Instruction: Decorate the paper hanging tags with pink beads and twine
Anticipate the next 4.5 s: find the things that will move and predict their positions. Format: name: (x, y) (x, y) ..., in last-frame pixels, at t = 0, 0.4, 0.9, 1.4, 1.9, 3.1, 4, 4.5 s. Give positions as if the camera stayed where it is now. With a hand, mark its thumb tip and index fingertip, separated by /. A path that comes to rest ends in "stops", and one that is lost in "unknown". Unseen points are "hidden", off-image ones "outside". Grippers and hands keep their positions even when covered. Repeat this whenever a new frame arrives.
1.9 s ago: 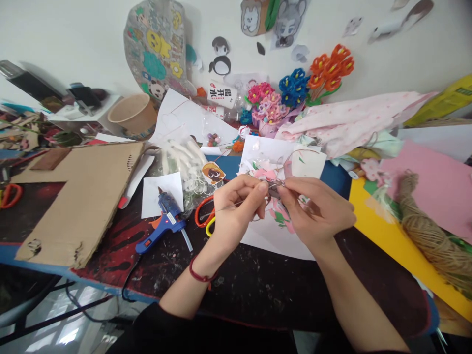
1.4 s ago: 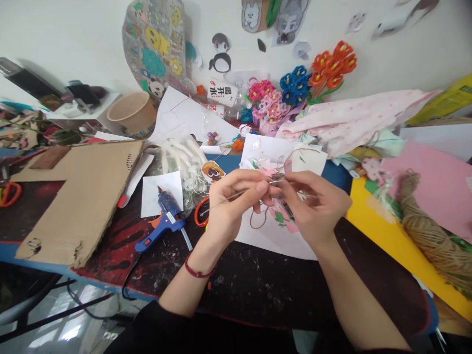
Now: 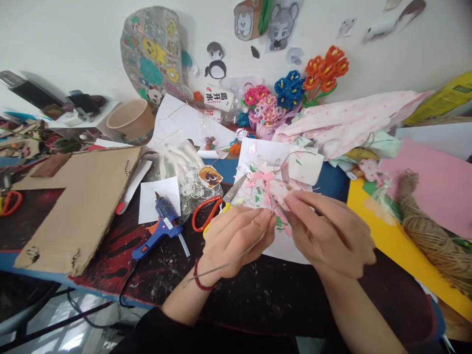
cartoon paper tag: (278, 195) (269, 196) (273, 197) (273, 194) (266, 198) (266, 196) (264, 196) (258, 196)
long metal needle tool: (225, 264) (221, 280) (237, 281) (228, 262) (228, 263) (236, 273) (245, 269) (257, 273)
left hand: (268, 223)/(276, 214) (262, 221)/(275, 209) (270, 224)/(276, 215) (272, 220)/(277, 219) (267, 215)/(271, 218) (271, 218)/(273, 214) (268, 213)/(272, 213) (265, 210)/(271, 210)
right hand: (287, 206)/(288, 202) (276, 200)/(283, 198) (279, 210)/(280, 207) (284, 211)/(285, 208) (278, 203)/(280, 202) (280, 201)/(278, 201) (275, 201)/(274, 200) (273, 199)/(271, 198)

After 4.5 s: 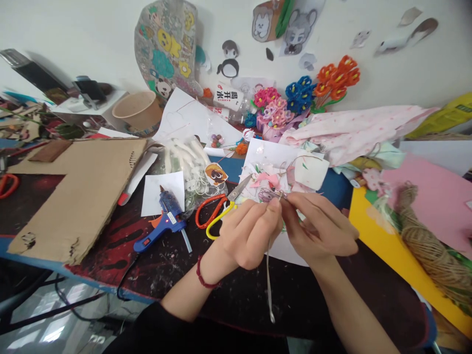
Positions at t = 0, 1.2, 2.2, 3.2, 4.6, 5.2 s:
cartoon paper tag: (270, 196) (274, 201) (274, 199) (311, 177) (430, 165) (445, 167)
long metal needle tool: (268, 270) (263, 280) (267, 275) (246, 176) hidden hidden
left hand: (277, 210)/(285, 210) (279, 219)/(284, 213) (277, 217)/(285, 211) (256, 188)/(256, 196) (231, 194)/(234, 194) (305, 207)/(304, 208)
right hand: (284, 199)/(284, 198) (288, 202)/(292, 201) (288, 204)/(288, 202) (330, 169)/(329, 171) outside/(439, 160) outside/(471, 162)

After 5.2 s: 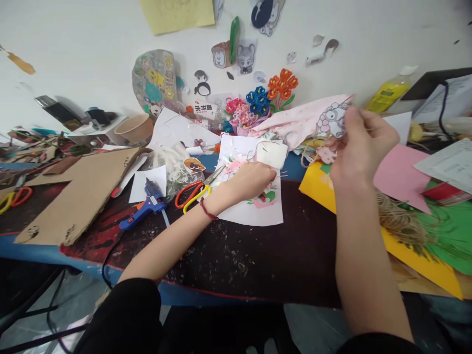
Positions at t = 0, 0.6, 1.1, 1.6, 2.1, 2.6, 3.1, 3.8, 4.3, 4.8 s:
cartoon paper tag: (333, 121) (317, 132) (300, 142) (297, 142) (291, 147) (274, 158) (277, 157) (283, 152) (289, 148) (282, 150)
piece of jute twine: (308, 157) (301, 165) (290, 172) (289, 173) (284, 177) (277, 183) (277, 181) (281, 179) (289, 175) (284, 180)
left hand: (264, 179)/(266, 183) (265, 182)/(266, 187) (264, 184)/(261, 190) (249, 187)/(255, 194) (215, 142)/(207, 159) (213, 183)/(212, 179) (197, 148)/(201, 149) (187, 164)/(179, 171) (233, 185)/(249, 178) (237, 215)/(248, 211)
right hand: (349, 111)/(344, 114) (326, 121)/(326, 123) (308, 131)/(308, 131) (305, 132)/(305, 132) (294, 137)/(297, 136) (277, 149)/(280, 147) (280, 147)/(284, 145) (282, 147)/(287, 146) (290, 144)/(293, 145) (284, 144)/(285, 146)

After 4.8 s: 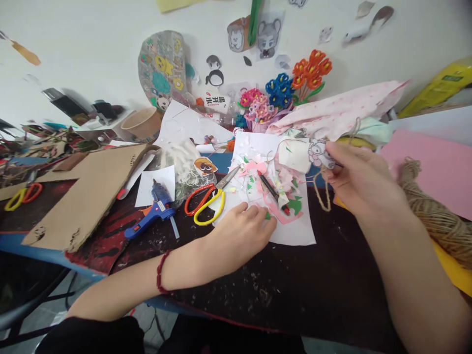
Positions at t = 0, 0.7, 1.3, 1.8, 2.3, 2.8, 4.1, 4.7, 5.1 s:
cartoon paper tag: (321, 153) (320, 155) (323, 154) (319, 157) (300, 169) (283, 179) (247, 200) (253, 206) (254, 209)
piece of jute twine: (322, 192) (324, 192) (327, 195) (325, 199) (315, 209) (294, 218) (248, 236) (251, 243) (250, 246)
left hand: (257, 230)/(270, 224) (239, 223)/(242, 223) (264, 200)/(258, 202) (260, 192)/(259, 187) (252, 182)/(260, 182) (245, 184)/(252, 182) (242, 191)/(237, 191) (250, 210)/(247, 210) (247, 214)/(247, 216)
right hand: (325, 145)/(326, 148) (323, 147)/(325, 151) (326, 145)/(326, 150) (322, 149)/(321, 150) (301, 159)/(300, 160) (283, 169)/(284, 168) (246, 195)/(251, 194) (254, 209)/(256, 206) (255, 210)/(256, 208)

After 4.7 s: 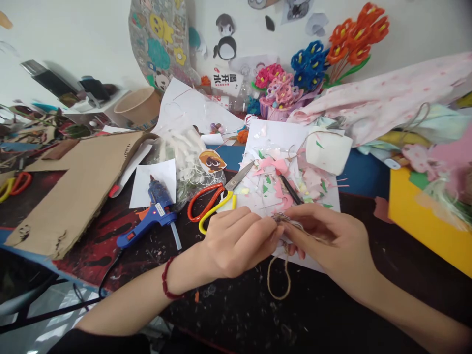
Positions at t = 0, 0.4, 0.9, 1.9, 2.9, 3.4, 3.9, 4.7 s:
cartoon paper tag: (280, 224) (282, 230) (284, 234) (281, 230) (280, 232) (293, 236) (294, 235) (287, 236)
piece of jute twine: (278, 278) (278, 284) (280, 284) (282, 276) (284, 275) (288, 250) (287, 242) (311, 277)
left hand: (276, 230)/(274, 232) (274, 237)/(275, 241) (279, 241)/(277, 241) (273, 246)/(276, 250) (274, 248)/(278, 242) (277, 255)/(273, 256) (278, 257)/(273, 259) (276, 254)/(277, 254)
right hand: (281, 227)/(283, 223) (282, 229)/(284, 227) (284, 232)/(286, 232) (295, 238)/(290, 237) (294, 234)/(292, 235) (320, 241)/(300, 237) (322, 247)/(295, 243) (307, 247)/(289, 245)

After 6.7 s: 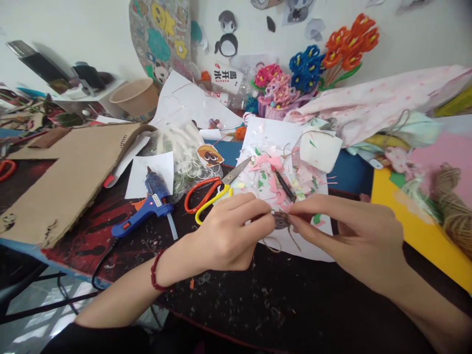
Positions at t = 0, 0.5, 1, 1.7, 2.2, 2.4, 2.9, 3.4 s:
cartoon paper tag: (280, 219) (278, 212) (275, 219) (277, 221) (273, 226) (277, 225) (274, 225) (272, 229)
piece of jute twine: (274, 246) (278, 227) (279, 234) (278, 234) (282, 238) (260, 232) (265, 231) hidden
left hand: (258, 223)/(272, 231) (272, 234)/(273, 232) (275, 241)/(272, 244) (277, 253)/(274, 244) unknown
right hand: (295, 214)/(291, 216) (314, 231)/(298, 226) (308, 234)/(291, 230) (315, 234)/(301, 235) (306, 239)/(294, 240) (306, 230)/(302, 231) (301, 236)/(297, 235) (299, 235)/(295, 235)

